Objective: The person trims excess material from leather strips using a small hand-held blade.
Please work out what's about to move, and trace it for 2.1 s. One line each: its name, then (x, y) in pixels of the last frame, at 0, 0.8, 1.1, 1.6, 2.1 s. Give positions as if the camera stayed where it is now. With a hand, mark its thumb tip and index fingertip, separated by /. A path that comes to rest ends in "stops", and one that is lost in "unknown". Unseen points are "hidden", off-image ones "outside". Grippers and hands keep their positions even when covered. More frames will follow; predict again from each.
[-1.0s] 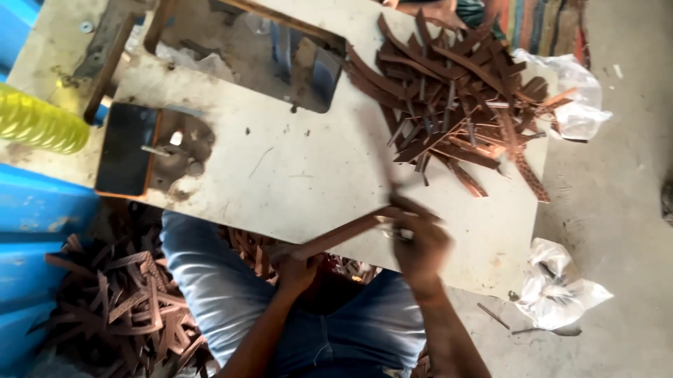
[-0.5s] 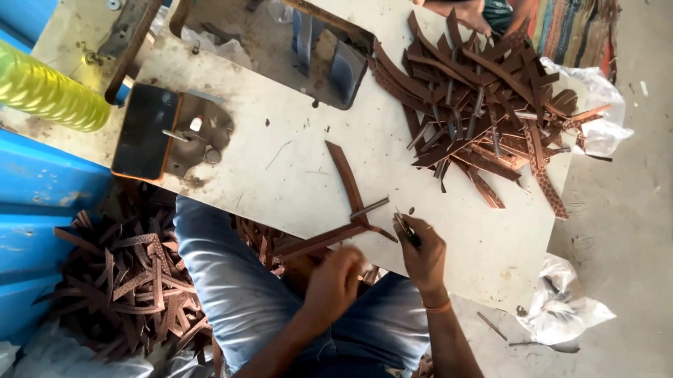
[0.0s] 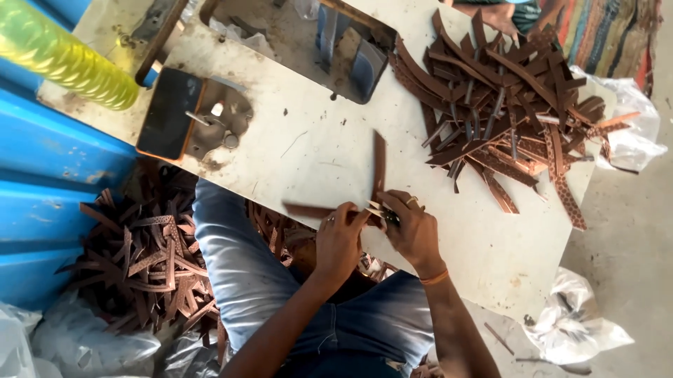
brown V-shaped leather strap: (371, 206) (363, 205) (368, 210) (385, 208) (381, 218)
small black-handled snipping blade: (385, 214) (382, 230) (392, 221) (402, 228) (413, 238)
left hand: (359, 229)/(365, 210) (353, 224)/(360, 208) (352, 226)/(359, 213) (381, 223)/(378, 214) (378, 218)/(377, 218)
right hand: (388, 216)/(382, 195) (378, 229)/(379, 211) (387, 219)/(387, 205) (389, 221)/(393, 212) (399, 235)/(410, 217)

